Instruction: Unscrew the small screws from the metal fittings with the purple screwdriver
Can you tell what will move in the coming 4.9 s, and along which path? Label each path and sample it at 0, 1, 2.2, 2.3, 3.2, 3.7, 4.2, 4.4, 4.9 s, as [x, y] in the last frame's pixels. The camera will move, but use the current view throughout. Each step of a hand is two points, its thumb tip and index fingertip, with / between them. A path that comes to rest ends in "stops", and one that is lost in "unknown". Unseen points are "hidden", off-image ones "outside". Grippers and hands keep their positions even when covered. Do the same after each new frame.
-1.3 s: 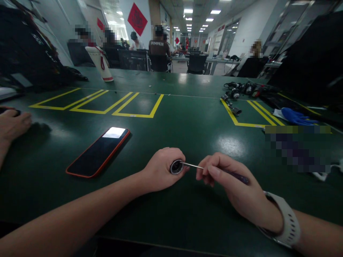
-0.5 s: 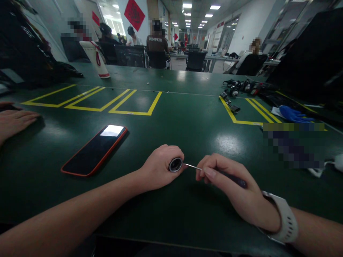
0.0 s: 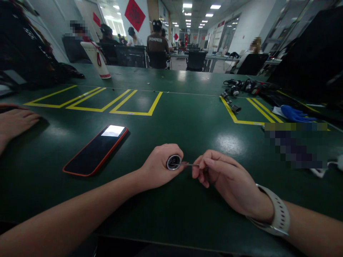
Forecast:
purple screwdriver: [204, 166] [207, 167] [212, 171] [215, 172] [218, 178] [219, 175] [207, 165] stops
left hand: [185, 164]/[179, 165] [188, 170]/[182, 170] [184, 169]/[181, 170] [184, 168]/[181, 169] [186, 169]/[183, 167] stops
right hand: [204, 160]/[203, 170] [206, 162]/[205, 174] [207, 168]/[206, 181] [209, 169]/[208, 183] [210, 178]/[206, 189] [207, 170]/[205, 185] [208, 159]/[207, 171] [209, 159]/[207, 170] [208, 156]/[207, 167]

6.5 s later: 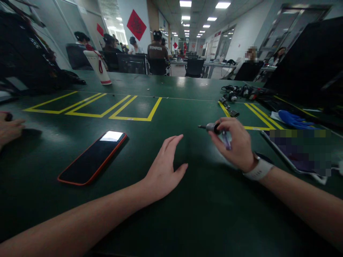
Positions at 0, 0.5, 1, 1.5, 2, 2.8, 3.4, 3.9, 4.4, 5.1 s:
purple screwdriver: [227, 140] [257, 109] [258, 107] [238, 116] [214, 127] [209, 147] [205, 165] [222, 170] [218, 171] [214, 170]
cylindrical metal fitting: [211, 128] hidden hidden hidden [225, 108] stops
cylindrical metal fitting: [232, 112] [232, 112] [232, 112] [230, 109] [205, 130] [176, 152] [174, 150] [178, 155] [182, 156] [178, 151]
left hand: [183, 163]/[182, 136] [185, 167]/[188, 145] [185, 168]/[189, 148] [185, 167]/[190, 149] [184, 164]/[189, 145] [180, 153]/[185, 146] [179, 158]/[179, 139] [178, 163]/[187, 146] [178, 164]/[194, 156] [179, 157]/[182, 141]
right hand: [214, 134]/[218, 130] [251, 106]/[257, 104] [249, 107]/[255, 106] [229, 113]/[231, 109] [205, 134]/[207, 127] [199, 145]/[193, 146] [195, 164]/[192, 167] [207, 163]/[213, 175] [203, 165]/[212, 177] [199, 163]/[206, 175]

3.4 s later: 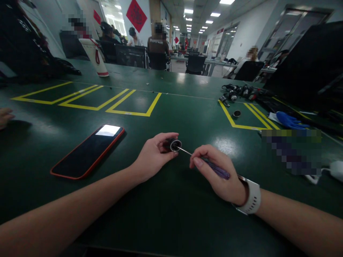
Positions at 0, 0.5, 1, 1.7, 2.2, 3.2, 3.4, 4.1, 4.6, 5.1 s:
purple screwdriver: [205, 162] [222, 167] [218, 168] [214, 167] [215, 165] [203, 165] [200, 170] [195, 178] [193, 181] [210, 166]
cylindrical metal fitting: [175, 146] [178, 151] [182, 152] [177, 146] [177, 147] [176, 145] [175, 148] [172, 149] [172, 150] [170, 144]
small black screw: hidden hidden hidden [182, 166] [188, 168] [177, 168] stops
left hand: [178, 155]/[179, 136] [177, 159]/[187, 143] [177, 160]/[193, 153] [178, 154]/[182, 137] [172, 155]/[186, 146] [178, 151]/[179, 137] [178, 151]/[179, 139] [176, 150]/[177, 141] [176, 152]/[177, 143] [172, 146]/[173, 135]
right hand: [195, 160]/[192, 163] [208, 160]/[213, 172] [203, 162]/[211, 174] [199, 160]/[205, 172] [201, 159]/[209, 172] [194, 164]/[194, 172] [190, 169]/[190, 176] [187, 176]/[187, 182] [184, 178]/[185, 184] [199, 154]/[206, 175]

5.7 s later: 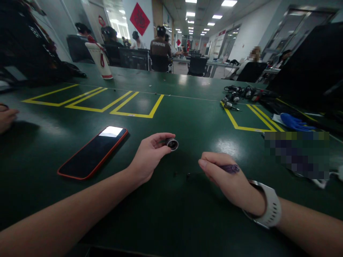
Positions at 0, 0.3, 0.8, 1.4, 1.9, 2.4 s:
purple screwdriver: [217, 171] [214, 168] [199, 169] [195, 175] [196, 177] [212, 172]
small black screw: [189, 176] [181, 166] hidden hidden hidden hidden
left hand: [175, 149]/[174, 136] [174, 148]/[174, 135] [177, 152]/[179, 138] [175, 152]/[179, 142] [177, 151]/[181, 143] [176, 149]/[177, 139]
right hand: [197, 160]/[211, 178] [202, 157]/[208, 178] [189, 171]/[189, 175] [186, 178]/[186, 182] [186, 178]/[187, 182] [199, 162]/[208, 186]

